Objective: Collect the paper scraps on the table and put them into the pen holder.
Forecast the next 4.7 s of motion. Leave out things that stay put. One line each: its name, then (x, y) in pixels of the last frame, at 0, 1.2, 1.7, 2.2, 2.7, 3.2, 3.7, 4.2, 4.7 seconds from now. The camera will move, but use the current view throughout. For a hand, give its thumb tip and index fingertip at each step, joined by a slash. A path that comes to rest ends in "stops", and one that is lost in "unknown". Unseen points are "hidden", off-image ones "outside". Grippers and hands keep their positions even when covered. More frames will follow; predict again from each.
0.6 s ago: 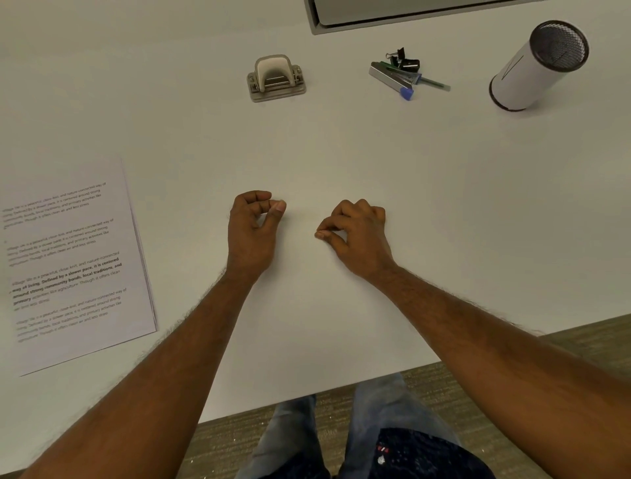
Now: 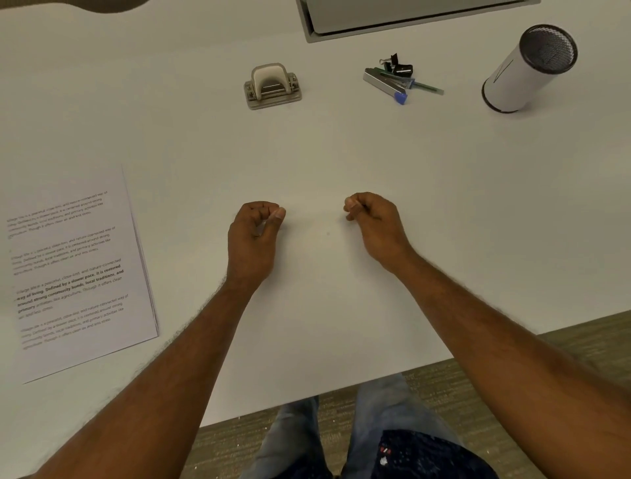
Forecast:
tiny white paper scraps: (279, 208) (296, 198) (347, 166) (508, 66) (565, 25) hidden hidden hidden hidden
tiny white paper scrap: (327, 233) (329, 231) (394, 165) (522, 65) (579, 34) hidden hidden hidden hidden
left hand: (278, 209)/(278, 212) (294, 195)/(294, 200) (348, 163)/(349, 171) (507, 56)/(507, 68) (567, 18)/(559, 25) (550, 21)/(559, 24) (554, 18)/(568, 22) (537, 44)/(553, 12) (547, 39)/(570, 20)
right hand: (350, 201)/(344, 207) (333, 223)/(331, 230) (394, 163)/(387, 167) (520, 67)/(508, 74) (581, 39)/(578, 42) (580, 40)/(574, 33) (602, 35)/(579, 29) (601, 42)/(589, 23) (603, 37)/(600, 23)

